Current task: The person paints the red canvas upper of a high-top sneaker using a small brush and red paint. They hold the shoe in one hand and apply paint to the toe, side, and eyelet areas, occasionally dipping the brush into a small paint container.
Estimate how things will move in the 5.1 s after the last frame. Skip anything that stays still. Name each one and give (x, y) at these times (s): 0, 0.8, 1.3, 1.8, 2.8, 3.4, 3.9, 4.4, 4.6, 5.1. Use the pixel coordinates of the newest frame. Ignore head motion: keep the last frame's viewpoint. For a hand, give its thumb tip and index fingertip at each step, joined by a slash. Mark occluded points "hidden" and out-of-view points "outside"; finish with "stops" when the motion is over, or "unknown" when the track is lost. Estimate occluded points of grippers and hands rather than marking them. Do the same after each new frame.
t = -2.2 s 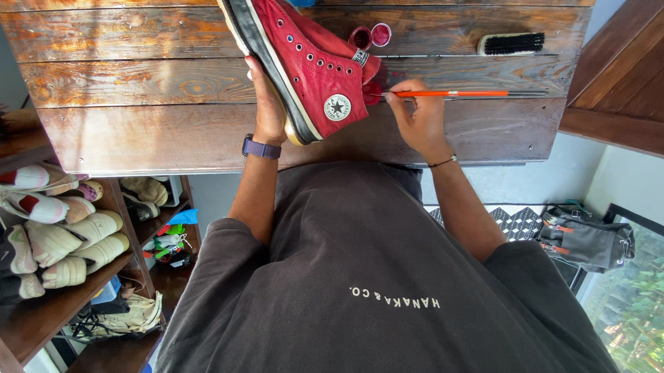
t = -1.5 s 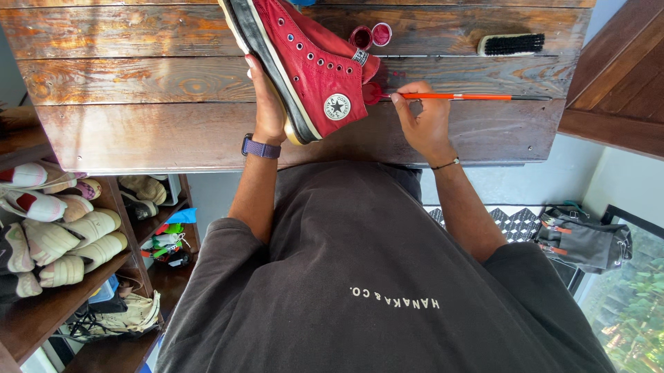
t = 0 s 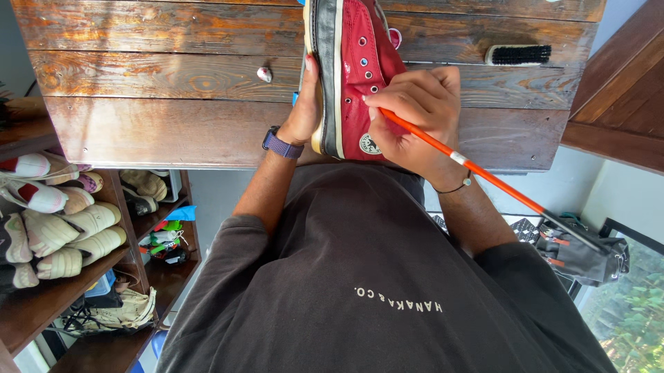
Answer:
red high-top sneaker: (351, 73) (350, 71) (350, 71) (353, 73) (326, 72) (320, 70) (342, 71) (349, 72) stops
orange-handled paintbrush: (477, 170) (454, 178) (451, 183) (473, 162) (493, 135) (443, 131) (470, 169) (464, 159) (460, 157) (467, 164)
left hand: (309, 56)/(339, 40) (307, 55)/(334, 37) (306, 56)/(331, 36) (318, 61)/(346, 42) (283, 57)/(293, 39) (273, 54)/(287, 34) (296, 54)/(315, 33) (309, 57)/(324, 34) stops
right hand: (377, 102)/(367, 105) (370, 104)/(359, 105) (365, 119)/(358, 120) (379, 88)/(373, 89) (428, 105)/(421, 103) (397, 111)/(392, 108) (392, 110)/(386, 109) (381, 107)/(375, 105) (377, 106)/(371, 105) (381, 110)/(374, 110)

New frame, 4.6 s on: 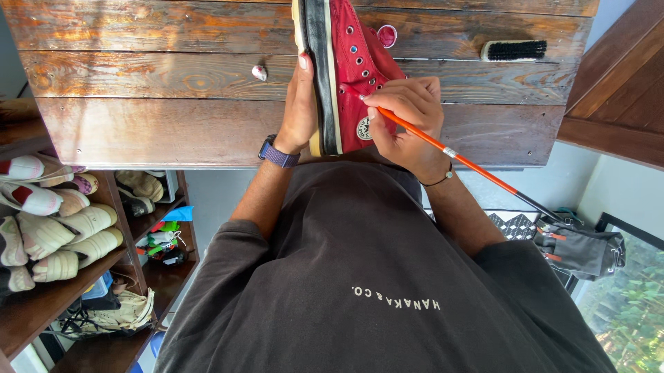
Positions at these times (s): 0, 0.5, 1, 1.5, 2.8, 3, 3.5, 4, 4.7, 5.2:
red high-top sneaker: (343, 70) (343, 71) (343, 71) (347, 75) (340, 76) (345, 78) (325, 78) (313, 77) (312, 73) (331, 78)
orange-handled paintbrush: (454, 155) (461, 162) (452, 163) (472, 141) (455, 145) (449, 141) (496, 145) (451, 128) (442, 138) (475, 150)
left hand: (304, 56)/(321, 35) (303, 58)/(318, 35) (302, 55)/(318, 34) (311, 62)/(321, 35) (311, 68)/(299, 44) (317, 71)/(303, 45) (281, 63)/(302, 47) (271, 64)/(285, 48) (265, 60)/(286, 47) (286, 69)/(307, 49)
right hand: (371, 105)/(365, 104) (374, 109)/(368, 109) (370, 118)/(360, 118) (373, 76)/(369, 78) (368, 93)/(363, 97) (371, 71)/(363, 68) (417, 97)/(411, 93) (402, 103)/(396, 102) (393, 114)/(388, 112) (389, 96)/(384, 89)

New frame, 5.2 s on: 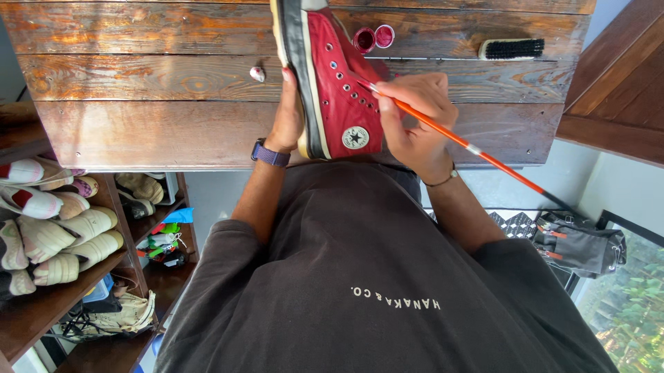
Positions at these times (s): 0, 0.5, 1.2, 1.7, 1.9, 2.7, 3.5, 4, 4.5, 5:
red high-top sneaker: (329, 79) (336, 78) (337, 80) (337, 80) (338, 80) (336, 79) (341, 80) (339, 78) (341, 80) (346, 80)
orange-handled paintbrush: (472, 148) (446, 147) (447, 147) (441, 150) (438, 155) (434, 163) (447, 147) (441, 138) (441, 158) (459, 138)
left hand: (284, 70)/(304, 50) (300, 75)/(323, 56) (301, 77)/(325, 59) (303, 77)/(325, 58) (301, 76)/(327, 56) (303, 75)/(325, 55) (311, 79)/(320, 52) (308, 76)/(300, 50) (315, 78)/(301, 50) (319, 80)/(305, 50)
right hand: (386, 95)/(380, 89) (362, 74)/(354, 71) (366, 71)/(355, 65) (365, 73)/(353, 70) (360, 78)/(352, 77) (366, 87)/(353, 87) (364, 75)/(358, 79) (363, 97)/(360, 100) (366, 93)/(361, 92) (373, 73)/(366, 76)

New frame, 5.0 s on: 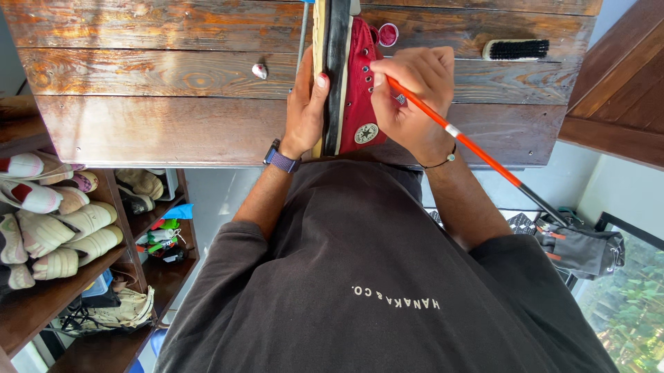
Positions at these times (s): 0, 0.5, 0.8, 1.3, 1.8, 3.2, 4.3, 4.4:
red high-top sneaker: (350, 79) (349, 79) (348, 77) (325, 72) (327, 80) (336, 75) (331, 103) (332, 104)
orange-handled paintbrush: (464, 140) (464, 145) (477, 136) (480, 132) (423, 135) (452, 115) (447, 112) (443, 115)
left hand: (322, 78)/(309, 48) (316, 79)/(309, 45) (315, 78)/(308, 45) (267, 57)/(288, 31) (270, 49)/(326, 39) (330, 100)/(288, 52) (326, 128)/(282, 86) (328, 134)/(283, 89)
right hand: (378, 72)/(371, 76) (385, 69)/(375, 66) (381, 72)/(372, 74) (454, 84)/(436, 83) (393, 86)/(406, 114) (396, 51)/(439, 77) (385, 59)/(426, 64) (382, 62)/(422, 67)

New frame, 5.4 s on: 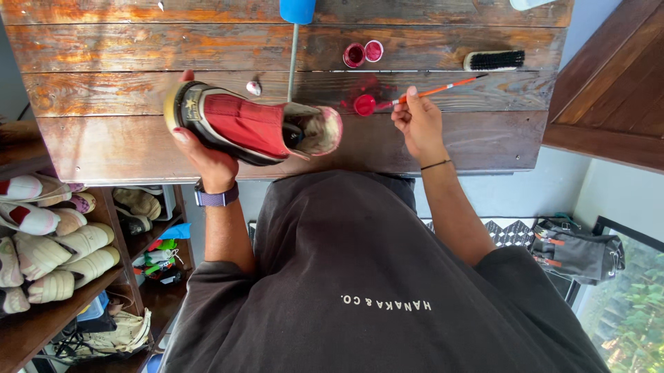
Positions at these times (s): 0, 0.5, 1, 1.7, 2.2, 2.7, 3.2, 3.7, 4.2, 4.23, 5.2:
red high-top sneaker: (249, 126) (285, 129) (299, 125) (323, 138) (325, 144) stops
left hand: (184, 130)/(191, 73) (210, 135)/(241, 76) (228, 132)/(253, 74) (273, 136)/(294, 82) (276, 141)/(297, 97) (278, 143)/(297, 99) stops
right hand: (409, 88)/(401, 98) (410, 90)/(401, 99) (464, 101)/(451, 109) (339, 153)/(348, 179) (331, 163)/(341, 179) (336, 165)/(340, 175) (339, 168)/(341, 169) (332, 167)/(332, 162) (336, 169)/(331, 168) (338, 169)/(332, 168) (345, 167)/(343, 165)

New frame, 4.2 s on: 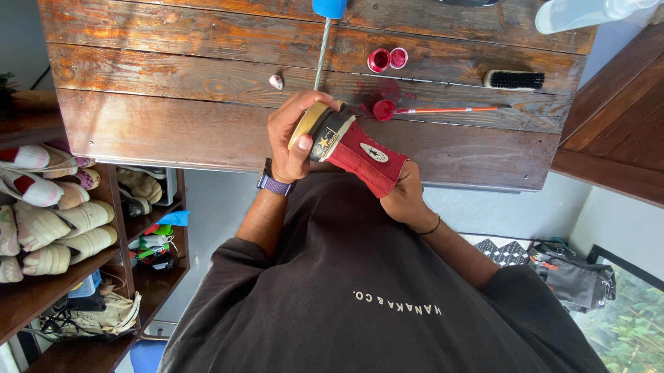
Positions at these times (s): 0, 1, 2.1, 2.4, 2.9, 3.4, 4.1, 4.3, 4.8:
left hand: (309, 145)/(332, 103) (311, 143)/(333, 103) (302, 140)/(325, 101) (303, 139)/(324, 98) (308, 141)/(327, 100) (297, 134)/(318, 93) (314, 143)/(323, 98) (317, 137)/(325, 97) (323, 133)/(328, 93)
right hand: (358, 172)/(353, 170) (364, 170)/(363, 168) (389, 172)/(382, 184) (389, 188)/(401, 157) (376, 178)/(394, 156) (429, 184)/(409, 161) (381, 172)/(383, 186) (392, 169)/(399, 182) (398, 168)/(405, 178)

